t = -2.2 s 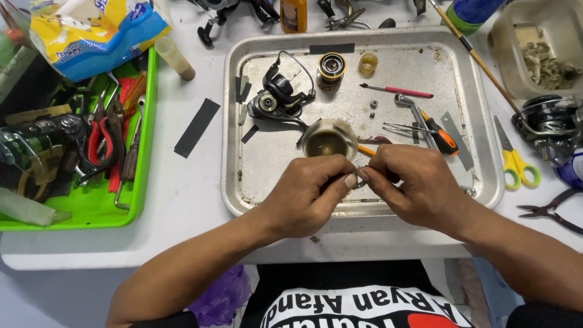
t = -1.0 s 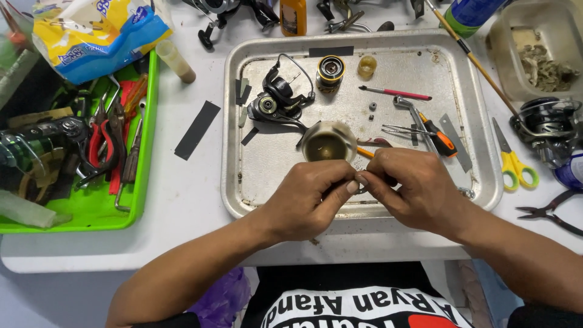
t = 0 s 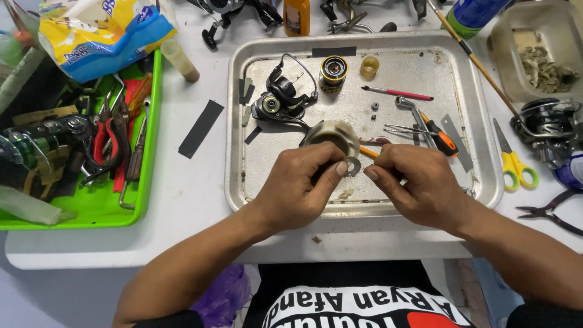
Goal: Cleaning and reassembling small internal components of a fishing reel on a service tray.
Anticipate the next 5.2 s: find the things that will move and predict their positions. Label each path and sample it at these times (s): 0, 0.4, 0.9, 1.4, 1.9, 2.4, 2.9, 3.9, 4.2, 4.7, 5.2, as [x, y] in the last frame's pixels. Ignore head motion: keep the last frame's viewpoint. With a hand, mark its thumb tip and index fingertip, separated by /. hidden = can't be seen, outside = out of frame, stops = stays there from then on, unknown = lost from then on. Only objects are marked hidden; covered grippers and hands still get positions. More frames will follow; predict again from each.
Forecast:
small metal washer: [352, 167] [357, 177] [364, 185] [363, 184] [360, 178] [362, 179] [362, 178] [348, 162] [353, 166] [356, 175] [359, 177]
small folded sandpaper piece: hidden hidden hidden hidden hidden hidden hidden hidden [380, 160] [364, 174] hidden
left hand: [342, 161]/[349, 169] [351, 173]/[357, 183] [360, 177]/[362, 189] [359, 177]/[362, 189] [355, 171]/[359, 184] [358, 174]/[362, 187] [358, 174]/[362, 185] [338, 155]/[345, 166] [343, 161]/[345, 174] [353, 167]/[353, 182] [355, 176]/[355, 190]
right hand: [370, 164]/[380, 178] [365, 167]/[376, 178] [363, 172]/[376, 184] [365, 170]/[376, 185] [368, 169]/[378, 183] [367, 167]/[377, 182] [366, 166]/[377, 181] [376, 159]/[384, 176] [382, 150]/[381, 164] [363, 172]/[365, 180] [366, 171]/[366, 180]

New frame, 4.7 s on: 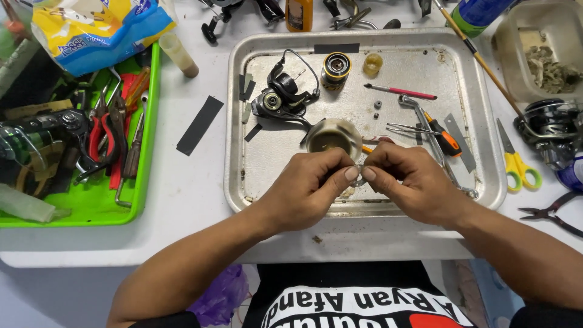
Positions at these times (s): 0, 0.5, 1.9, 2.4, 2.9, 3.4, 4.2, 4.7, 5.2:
small metal washer: [359, 175] [362, 177] [367, 189] [366, 189] [361, 186] [363, 187] [362, 175] [363, 181] [362, 190]
small folded sandpaper piece: [366, 173] hidden hidden hidden hidden hidden [376, 186] [368, 173] hidden
left hand: [356, 167]/[356, 182] [357, 176]/[357, 190] [365, 186]/[356, 201] [364, 189]/[356, 204] [360, 182]/[350, 200] [359, 184]/[351, 201] [358, 180]/[352, 193] [360, 186]/[352, 199] [360, 193]/[352, 202]
right hand: [365, 171]/[367, 180] [368, 171]/[369, 179] [366, 176]/[368, 182] [368, 177]/[370, 183] [369, 176]/[370, 187] [368, 175]/[371, 185] [371, 172]/[368, 183] [367, 171]/[374, 170] [363, 180]/[367, 176]

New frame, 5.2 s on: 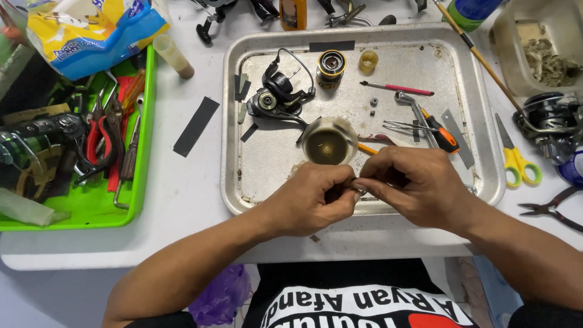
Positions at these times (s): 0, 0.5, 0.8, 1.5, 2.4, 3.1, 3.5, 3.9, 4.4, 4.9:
small metal washer: [358, 189] [355, 189] hidden hidden hidden [352, 170] [352, 116] hidden hidden hidden
left hand: [356, 192]/[347, 200] [355, 192]/[348, 200] [354, 189]/[345, 199] [358, 187]/[346, 196] [358, 183]/[345, 193] [355, 174]/[343, 181] [350, 121]/[344, 125] [346, 120]/[336, 125] stops
right hand: [358, 179]/[363, 175] [357, 181]/[361, 177] [356, 177]/[361, 177] [358, 175]/[362, 172] [354, 172]/[360, 170] [355, 162]/[361, 158] [353, 106]/[358, 99] [344, 109]/[351, 105] stops

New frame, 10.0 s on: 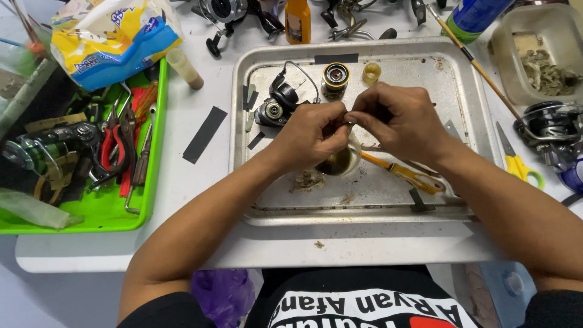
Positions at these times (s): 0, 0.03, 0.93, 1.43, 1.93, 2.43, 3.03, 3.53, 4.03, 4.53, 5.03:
small metal washer: [351, 120] [351, 117] hidden hidden [347, 114] [344, 111] [345, 107] stops
left hand: [351, 127]/[340, 132] [352, 127]/[340, 132] [349, 127]/[339, 133] [350, 128]/[339, 135] [346, 121]/[334, 130] [343, 110]/[338, 128] [343, 106]/[338, 125] stops
right hand: [350, 111]/[356, 107] [352, 109]/[358, 105] [346, 116]/[353, 112] [347, 118]/[354, 113] [369, 92]/[384, 89] [351, 117]/[357, 114] [353, 112]/[361, 110] [351, 115]/[358, 114] [352, 114]/[360, 112] stops

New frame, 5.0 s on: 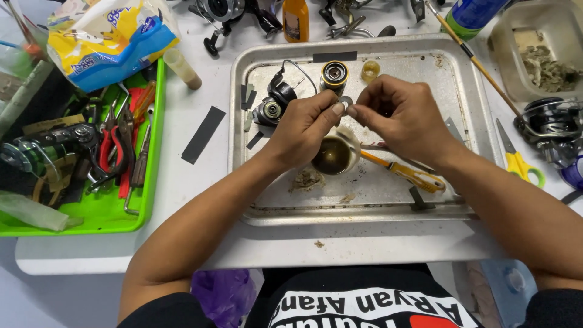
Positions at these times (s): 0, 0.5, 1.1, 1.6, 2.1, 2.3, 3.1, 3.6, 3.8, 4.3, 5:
small folded sandpaper piece: hidden hidden [356, 117] [357, 116] [358, 116] [360, 113] [368, 101] [369, 121] [366, 131] [365, 137] hidden
left hand: [340, 102]/[337, 124] [339, 101]/[338, 124] [340, 103]/[339, 124] [341, 103]/[337, 125] [342, 104]/[338, 127] [341, 103]/[337, 127] [342, 109]/[327, 123] [332, 152]/[328, 152] [331, 151]/[328, 149] [309, 141]/[313, 137] [310, 156]/[311, 154]
right hand: [352, 111]/[360, 111] [352, 110]/[360, 110] [353, 110]/[361, 110] [353, 107]/[360, 106] [355, 107]/[362, 106] [353, 111]/[360, 109] [363, 95]/[363, 85] [373, 119]/[373, 116] [370, 131]/[370, 130] [366, 120]/[366, 113] [341, 153]/[341, 144]

